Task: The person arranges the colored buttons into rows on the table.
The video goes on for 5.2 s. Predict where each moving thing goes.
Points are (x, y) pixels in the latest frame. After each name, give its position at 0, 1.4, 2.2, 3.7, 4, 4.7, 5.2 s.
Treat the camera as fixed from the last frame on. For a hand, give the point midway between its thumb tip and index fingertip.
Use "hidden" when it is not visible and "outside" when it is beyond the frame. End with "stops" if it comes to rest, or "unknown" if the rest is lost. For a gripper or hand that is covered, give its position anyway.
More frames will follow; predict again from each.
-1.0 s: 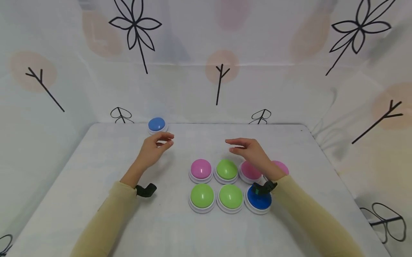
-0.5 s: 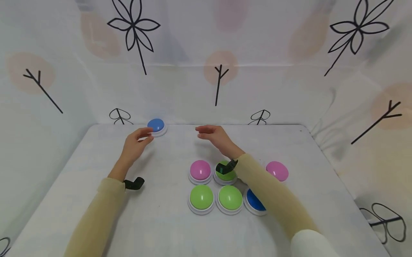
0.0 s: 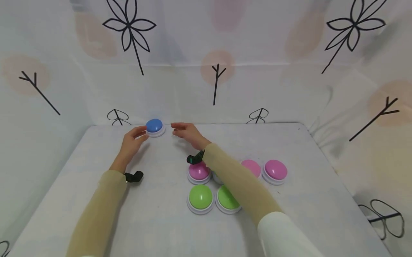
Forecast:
light blue button with white base: (154, 128) (154, 132) (157, 129) (176, 130) (182, 133) (200, 138) (216, 145)
left hand: (151, 131) (152, 131) (156, 127) (174, 129) (181, 132) (197, 138) (215, 144)
right hand: (177, 129) (166, 131) (168, 128) (186, 130) (193, 132) (210, 137) (227, 144)

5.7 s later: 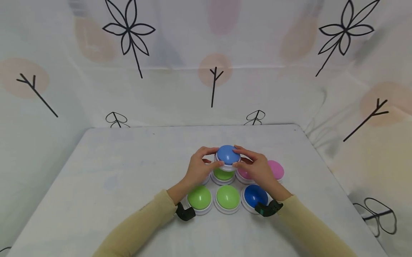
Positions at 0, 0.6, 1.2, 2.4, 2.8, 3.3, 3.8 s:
light blue button with white base: (229, 157) (248, 167) (266, 183) (284, 192) stops
left hand: (228, 156) (247, 164) (263, 181) (278, 197) stops
right hand: (239, 157) (259, 167) (279, 182) (295, 192) stops

